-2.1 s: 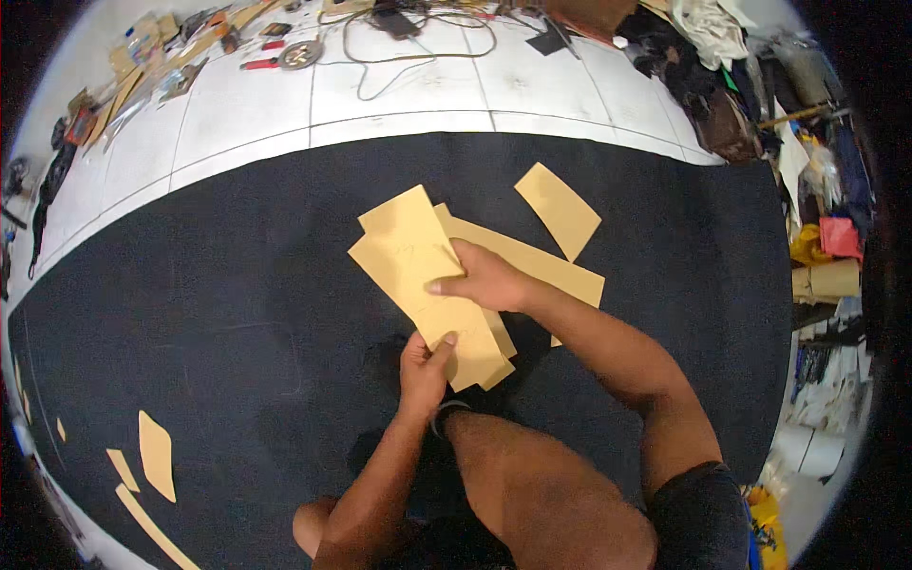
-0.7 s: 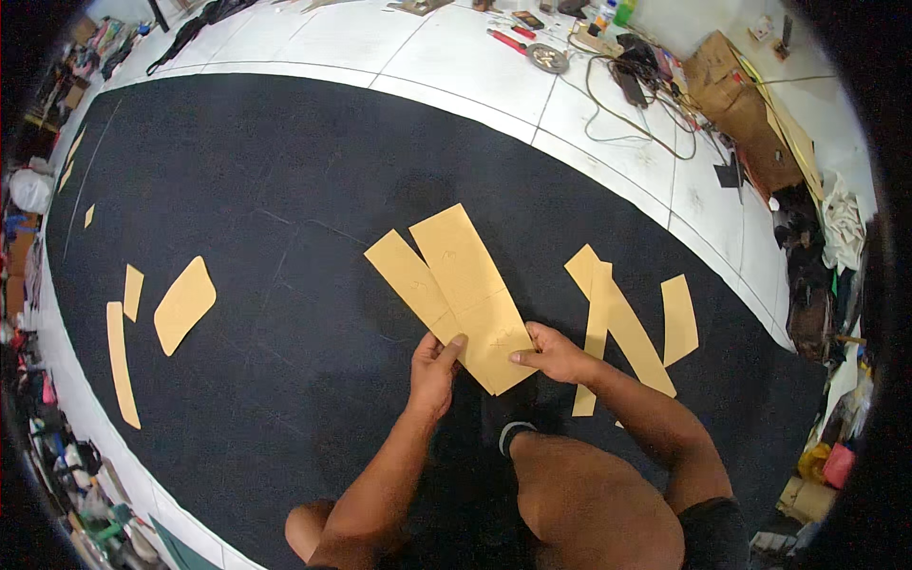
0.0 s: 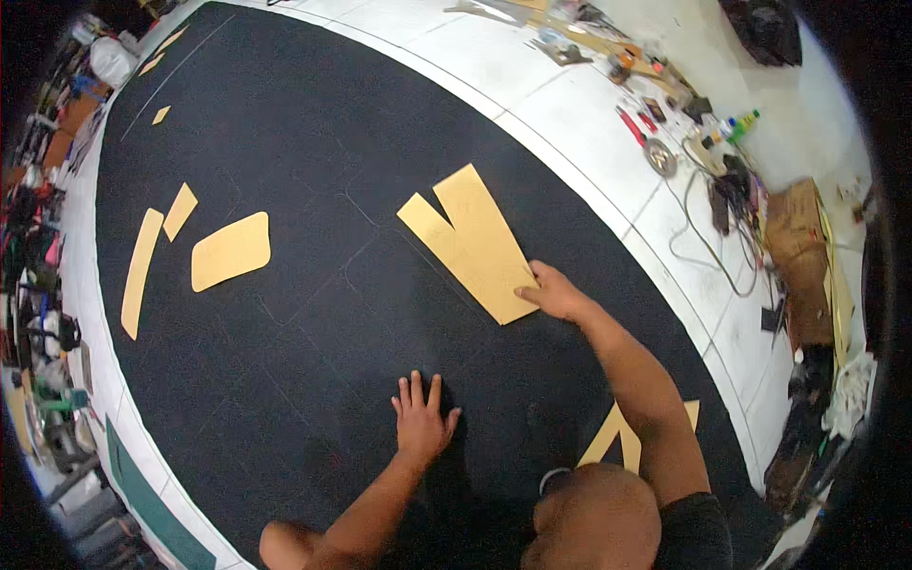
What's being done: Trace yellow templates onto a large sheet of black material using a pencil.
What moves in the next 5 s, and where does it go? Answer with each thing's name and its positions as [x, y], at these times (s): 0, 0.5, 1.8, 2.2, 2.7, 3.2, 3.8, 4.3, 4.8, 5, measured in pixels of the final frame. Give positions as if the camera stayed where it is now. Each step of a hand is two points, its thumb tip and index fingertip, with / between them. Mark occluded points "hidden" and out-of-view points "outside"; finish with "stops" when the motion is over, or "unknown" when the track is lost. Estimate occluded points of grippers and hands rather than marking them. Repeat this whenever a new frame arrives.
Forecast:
wide rectangular yellow template: [489, 241] [482, 237] [541, 215] stops
left hand: [457, 411]/[433, 377] [460, 411]/[434, 386] [456, 288]/[418, 247] stops
right hand: [515, 290]/[521, 276] [520, 295]/[520, 286] [512, 316]/[505, 290] stops

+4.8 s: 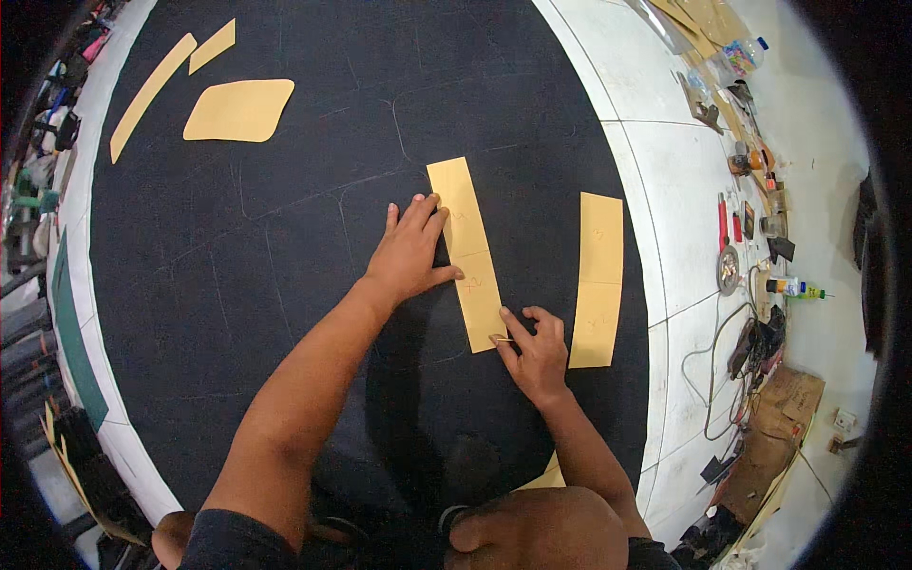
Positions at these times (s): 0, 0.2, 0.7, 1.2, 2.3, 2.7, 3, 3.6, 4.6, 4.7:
narrow rectangular yellow template: [470, 254] [470, 253] [464, 231] [471, 254] stops
thin yellow pencil: [503, 339] [503, 339] [503, 337] [492, 175] [461, 173] [455, 165] [474, 155] [480, 159] [513, 355] [514, 357]
left hand: [457, 276]/[442, 209] [457, 275]/[453, 211] [477, 269]/[473, 237] [479, 265]/[474, 227] [484, 267]/[478, 229] [479, 267]/[476, 229] [478, 266]/[472, 220] [474, 272]/[466, 218] [480, 285]/[469, 219] [480, 287]/[471, 225]
right hand: [498, 341]/[505, 312] [498, 340]/[505, 312] [501, 339]/[507, 312] [481, 170]/[470, 174] [442, 174]/[443, 170] [444, 163]/[445, 163] [468, 157]/[466, 155] [476, 157]/[473, 156] [510, 357]/[512, 342] [510, 359]/[511, 343]

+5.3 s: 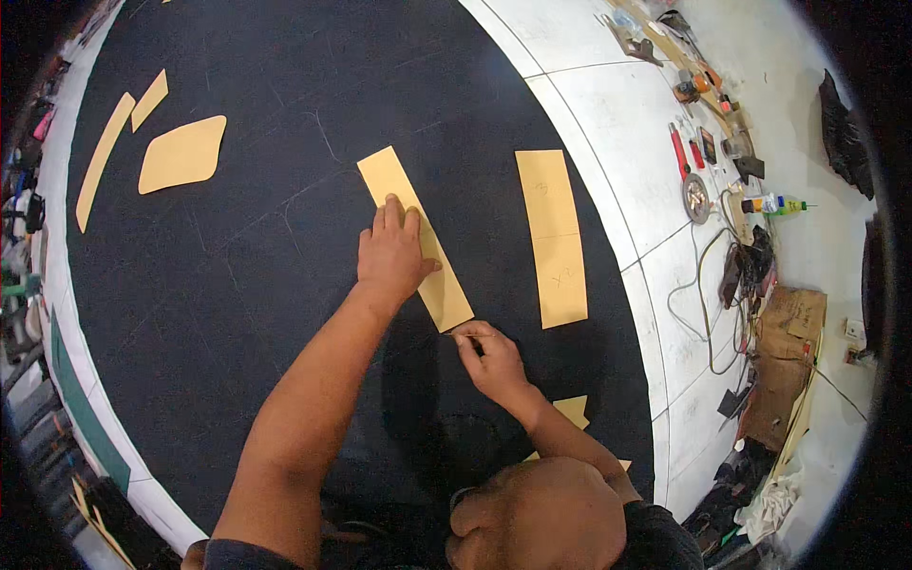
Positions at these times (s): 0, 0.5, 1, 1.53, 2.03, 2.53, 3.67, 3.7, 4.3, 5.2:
narrow rectangular yellow template: [422, 238] [421, 239] [423, 238] [421, 237] [422, 236] [418, 239] [452, 224] stops
wide rectangular yellow template: [554, 237] [554, 237] [554, 237] [554, 237] [554, 237] [575, 242] [605, 267] stops
thin yellow pencil: [460, 335] [460, 334] [484, 328] [455, 338] [522, 321] [577, 306] [514, 305] stops
left hand: [432, 266]/[412, 208] [433, 266]/[410, 209] [435, 267]/[412, 210] [436, 265]/[414, 213] [437, 267]/[416, 212] [429, 269]/[406, 208] [434, 218]/[407, 166] [434, 218]/[408, 166] [434, 222]/[403, 161] [433, 234]/[416, 167]
right hand: [464, 337]/[463, 328] [455, 339]/[455, 329] [481, 330]/[482, 321] [450, 340]/[449, 331] [446, 331]/[444, 322] [560, 307]/[566, 290] [486, 311]/[499, 308] stops

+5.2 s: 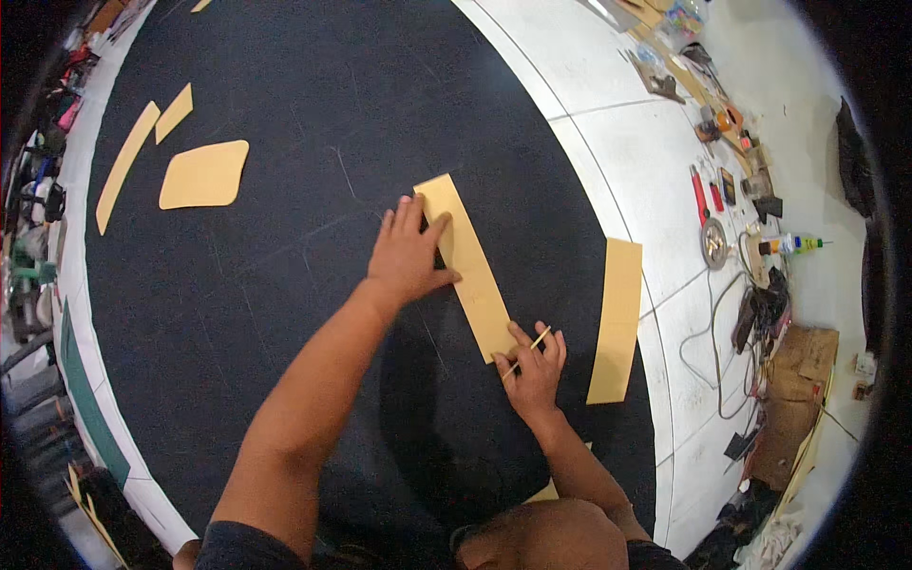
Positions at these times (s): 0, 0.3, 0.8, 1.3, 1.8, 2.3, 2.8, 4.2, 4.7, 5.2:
thin yellow pencil: [526, 352] [528, 355] [529, 355] [553, 323] [447, 187] [440, 179] [458, 173] [526, 367] [500, 372] [524, 358]
left hand: [450, 277]/[437, 208] [455, 281]/[445, 217] [457, 282]/[444, 218] [466, 298]/[444, 211] [465, 303]/[448, 213] [466, 305]/[449, 213] [466, 304]/[449, 209] [458, 304]/[444, 207] stops
right hand: [498, 357]/[511, 357] [499, 359]/[513, 359] [498, 361]/[512, 360] [527, 326]/[533, 313] [435, 181]/[433, 175] [431, 175]/[433, 173] [459, 168]/[462, 168] [523, 372]/[524, 361] [497, 377]/[503, 366] [518, 360]/[524, 353]

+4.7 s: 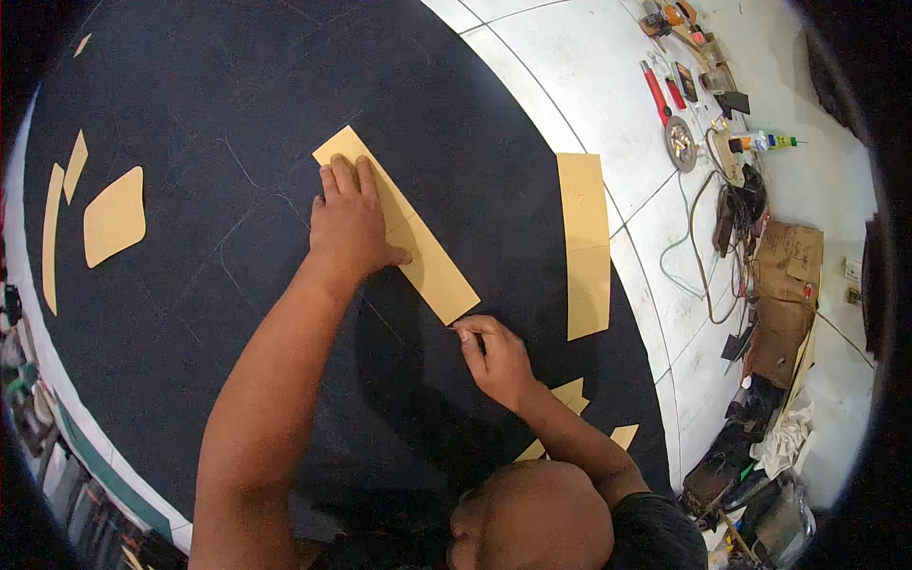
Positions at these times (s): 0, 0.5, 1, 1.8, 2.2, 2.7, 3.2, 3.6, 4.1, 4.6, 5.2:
narrow rectangular yellow template: [400, 227] [398, 227] [399, 227] [431, 210] [442, 207] [437, 199] [437, 199] [435, 199] stops
thin yellow pencil: [466, 329] [488, 309] [503, 296] [526, 277] [503, 305] [526, 279] [521, 279] stops
left hand: [397, 260]/[355, 161] [396, 259]/[355, 158] [396, 260]/[355, 153] [431, 235]/[383, 159] [391, 215]/[368, 194] [425, 202]/[382, 145] [427, 212]/[380, 145] unknown
right hand: [463, 335]/[467, 322] [482, 312]/[487, 303] [462, 332]/[464, 322] [488, 291]/[512, 277] [490, 307]/[494, 304] [504, 287]/[514, 284] [498, 287]/[507, 280] [498, 288]/[505, 279] [500, 290]/[507, 280] [496, 290]/[503, 280] [491, 290]/[500, 278]

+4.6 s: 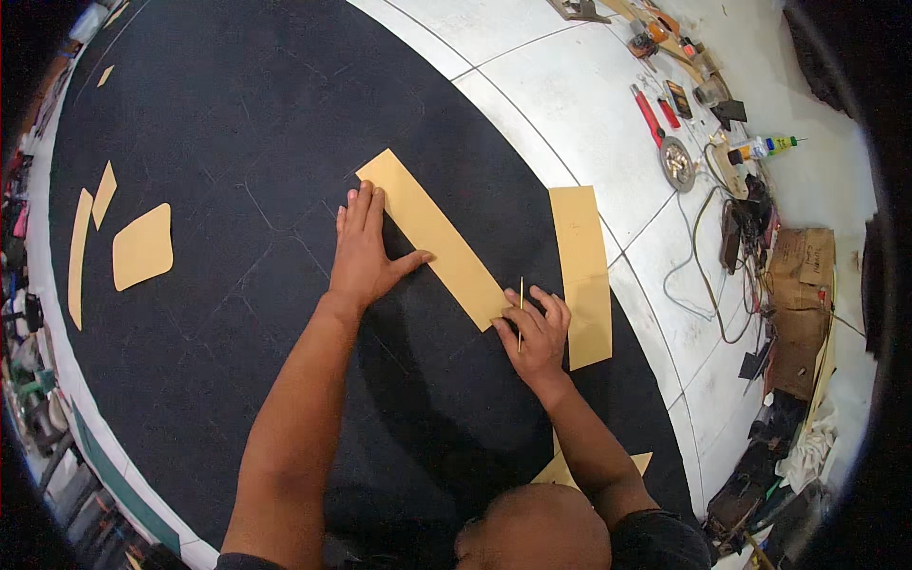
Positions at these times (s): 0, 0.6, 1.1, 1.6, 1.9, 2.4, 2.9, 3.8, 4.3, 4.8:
thin yellow pencil: [520, 313] [516, 312] [455, 236] [385, 154] [380, 160] [396, 141] [402, 140] [451, 218] [479, 266] [528, 325]
left hand: [426, 259]/[377, 189] [424, 257]/[376, 187] [430, 256]/[400, 191] [434, 262]/[403, 190] [433, 259]/[405, 188] [432, 259]/[404, 187] [432, 261]/[407, 185] [428, 260]/[403, 186] [423, 252]/[403, 186] [424, 257]/[409, 192]
right hand: [498, 322]/[505, 313] [494, 323]/[502, 311] [530, 240]/[520, 226] [370, 151]/[371, 149] [366, 157]/[368, 156] [393, 140]/[397, 142] [400, 136]/[403, 139] [433, 198]/[429, 190] [478, 274]/[476, 259] [520, 328]/[520, 316]

